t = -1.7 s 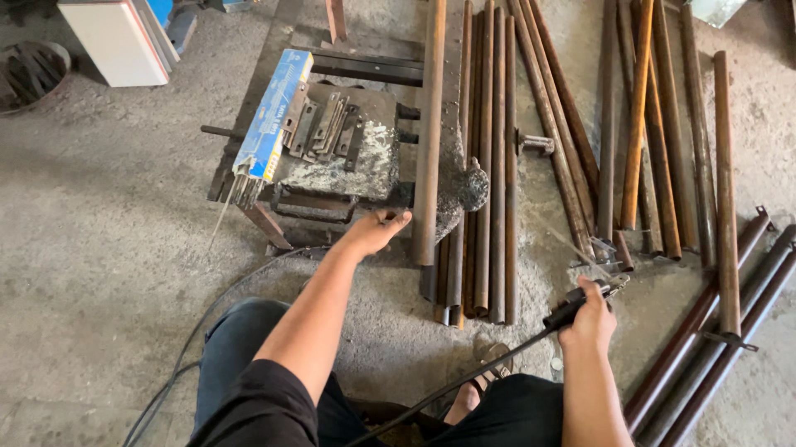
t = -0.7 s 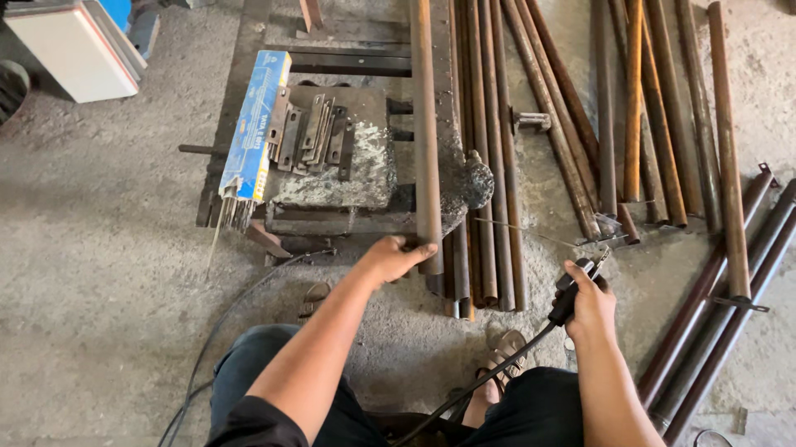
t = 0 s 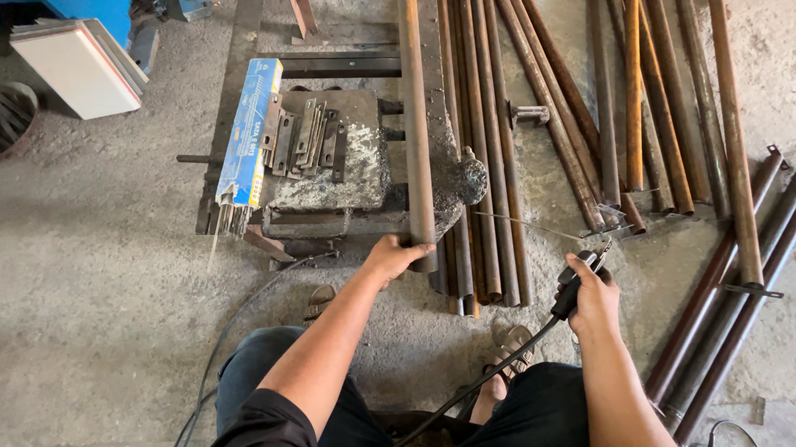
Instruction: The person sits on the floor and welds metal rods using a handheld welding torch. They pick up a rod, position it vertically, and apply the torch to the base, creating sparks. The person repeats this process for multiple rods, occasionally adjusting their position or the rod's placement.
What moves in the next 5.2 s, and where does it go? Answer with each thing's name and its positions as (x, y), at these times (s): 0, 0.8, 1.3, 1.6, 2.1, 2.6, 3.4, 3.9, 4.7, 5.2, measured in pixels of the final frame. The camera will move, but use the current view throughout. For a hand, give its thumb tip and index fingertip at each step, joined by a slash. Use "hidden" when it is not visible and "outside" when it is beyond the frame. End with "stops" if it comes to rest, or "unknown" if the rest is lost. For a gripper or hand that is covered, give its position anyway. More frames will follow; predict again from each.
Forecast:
black welding electrode holder: (577, 282) (577, 286) (586, 290) (589, 291) (587, 290) (593, 299) (633, 343) (561, 378) (550, 373) (546, 370)
rusty steel pipe: (415, 134) (413, 131) (392, 205) stops
small flat metal bracket: hidden hidden (296, 143) (301, 139) (307, 172) (315, 209) (431, 272) (431, 265) stops
left hand: (433, 249)/(420, 246) (425, 234)/(397, 231) (309, 159)/(300, 161) (326, 158)/(308, 158) (279, 169)/(280, 173) (302, 212)/(299, 211) (399, 273)/(402, 271) (399, 268)/(401, 265) stops
right hand: (570, 258)/(580, 261) (572, 260)/(580, 266) (580, 264)/(585, 271) (583, 266)/(588, 272) (583, 265)/(588, 273) (585, 276)/(594, 282) (576, 361)/(635, 316) (515, 405)/(576, 346) (499, 399)/(561, 338) (499, 398)/(557, 338)

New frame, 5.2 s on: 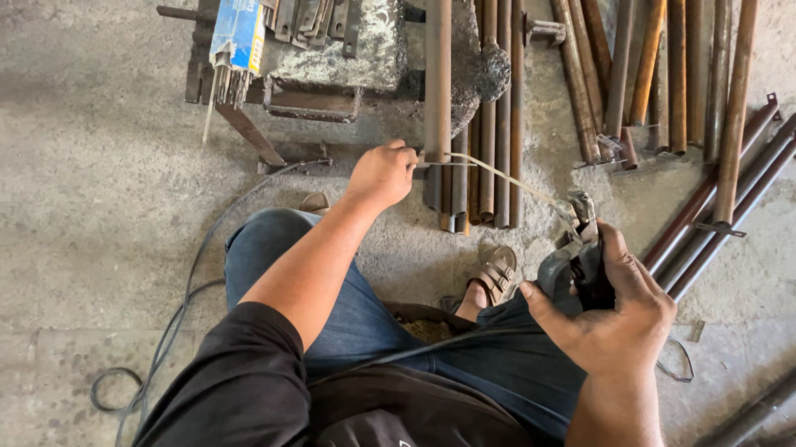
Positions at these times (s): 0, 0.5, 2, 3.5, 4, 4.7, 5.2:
black welding electrode holder: (586, 255) (564, 258) (588, 246) (552, 284) (553, 286) (552, 285) (546, 284)
right hand: (532, 281)/(601, 225) (515, 281)/(581, 223) (530, 275)/(579, 234) (511, 305)/(565, 248) (509, 304)/(562, 248) (507, 306)/(564, 246) (502, 306)/(562, 246)

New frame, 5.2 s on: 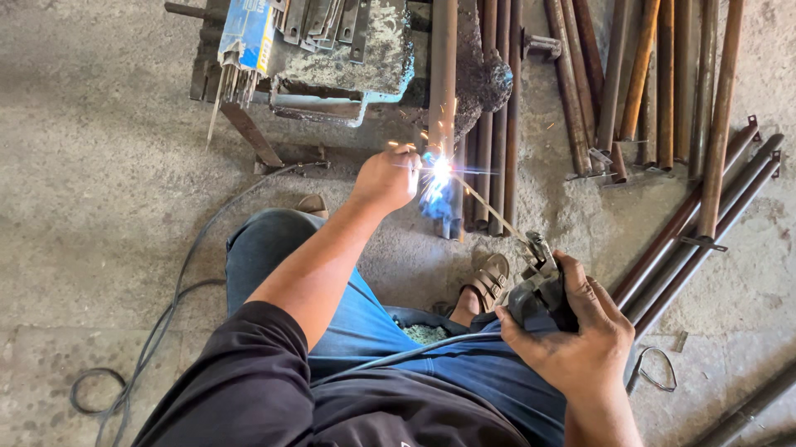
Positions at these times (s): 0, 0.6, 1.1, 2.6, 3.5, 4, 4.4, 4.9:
black welding electrode holder: (547, 286) (551, 283) (552, 283) (555, 149) (500, 115) (503, 115) (507, 118) (535, 109)
left hand: (414, 168)/(414, 167) (423, 174)/(419, 169) (420, 174)/(422, 166) (373, 106)/(365, 94) (365, 100)/(357, 89) (364, 104)/(358, 91) (359, 99)/(338, 73) (362, 99)/(342, 77)
right hand: (504, 306)/(563, 249) (508, 305)/(561, 250) (509, 303)/(568, 248) (515, 194)/(574, 126) (471, 164)/(501, 84) (476, 165)/(504, 91) (482, 163)/(513, 93) (492, 155)/(545, 79)

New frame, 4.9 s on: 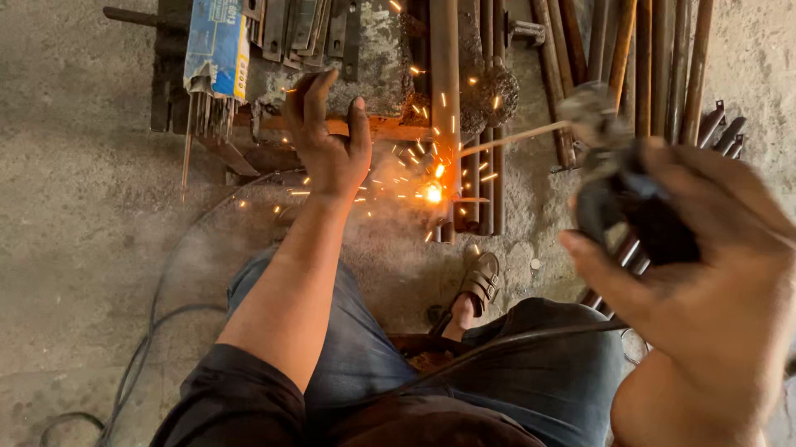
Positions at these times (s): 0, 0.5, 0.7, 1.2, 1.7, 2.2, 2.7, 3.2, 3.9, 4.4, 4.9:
black welding electrode holder: (632, 186) (674, 194) (667, 195) (665, 194) (665, 195) (682, 191) (663, 190) (722, 188) (584, 362) (565, 355) (565, 353)
left hand: (357, 100)/(333, 73) (359, 96)/(333, 68) (358, 99)/(333, 70) (358, 97)/(334, 68) (358, 96)/(334, 67) (358, 94)/(333, 64) (357, 95)/(333, 65) (357, 93)/(335, 64) (346, 89)/(325, 60) (347, 90)/(324, 59) (347, 85)/(321, 55)
right hand: (566, 231)/(649, 150) (605, 236)/(691, 162) (597, 237)/(676, 163) (599, 238)/(672, 161) (601, 240)/(670, 159) (615, 231)/(689, 162) (599, 235)/(671, 159) (628, 216)/(709, 139) (532, 349)/(590, 314) (517, 341)/(563, 302) (515, 340)/(560, 303)

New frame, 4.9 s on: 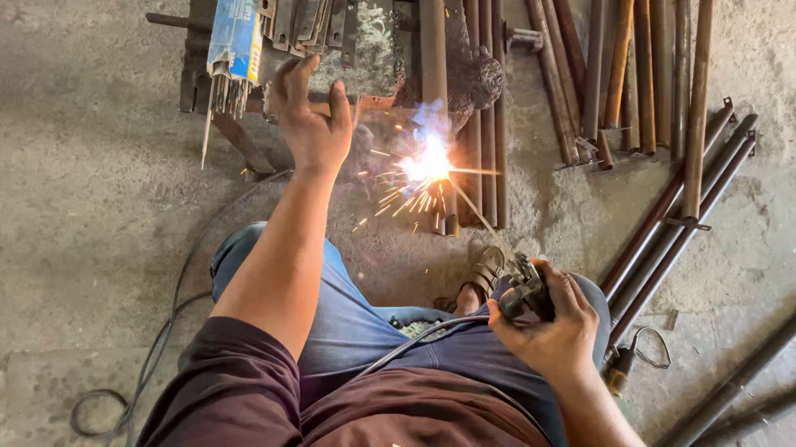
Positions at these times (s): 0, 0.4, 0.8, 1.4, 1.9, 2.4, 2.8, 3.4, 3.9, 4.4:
black welding electrode holder: (526, 291) (655, 262) (616, 343) (602, 363) (622, 367) (651, 373) (651, 373) hidden hidden hidden
rusty steel pipe: (433, 79) (433, 79) (433, 79) (443, 79) (456, 92) (447, 98) (445, 82) (675, 47) stops
small flat metal bracket: (437, 171) (437, 171) (437, 171) (425, 194) (421, 229) (391, 269) (354, 261) (617, 185) stops
left hand: (337, 81)/(313, 56) (338, 86)/(317, 62) (391, 125)/(385, 103) (455, 112)/(421, 92) (451, 151)/(429, 147) (440, 178)/(424, 174) (419, 187)/(399, 164) (629, 137)/(607, 108) (411, 257)/(397, 243) (426, 238)/(411, 236)
right hand: (495, 301)/(533, 259) (631, 267)/(653, 254) (639, 337)/(623, 334) (611, 350)/(624, 370) (639, 279)/(642, 290) (534, 248)/(537, 260) (548, 247)/(549, 256) (591, 270)/(584, 279) (582, 280)/(577, 286) (581, 282)/(577, 284)

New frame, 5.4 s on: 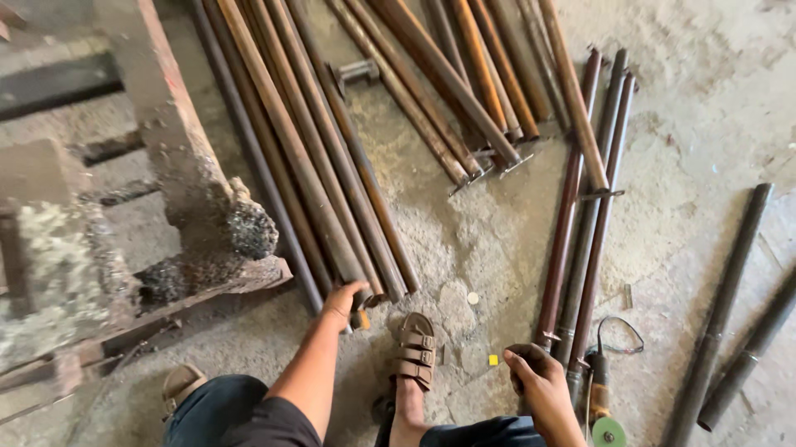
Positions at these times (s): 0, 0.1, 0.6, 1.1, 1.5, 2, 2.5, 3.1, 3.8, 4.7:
rusty steel pipe: (292, 147) (284, 140) (161, 144) (203, 259) (210, 171) (127, 229) (28, 157) (120, 218) (124, 214) (150, 212)
left hand: (364, 283)/(360, 276) (362, 270)/(364, 271) (256, 212)/(251, 224) (293, 363)/(291, 357) (303, 387)/(263, 353) (332, 376)/(291, 346) (287, 350)/(242, 325) (255, 338)/(274, 327) (275, 333)/(275, 310) (288, 322)/(281, 314)
right hand: (508, 355)/(504, 357) (505, 352)/(501, 354) (480, 340)/(476, 340) (457, 338)/(458, 330) (447, 358)/(445, 346) (428, 359)/(427, 346) (431, 360)/(431, 347) (437, 347)/(435, 337) (432, 346)/(430, 334) (427, 345)/(428, 331)

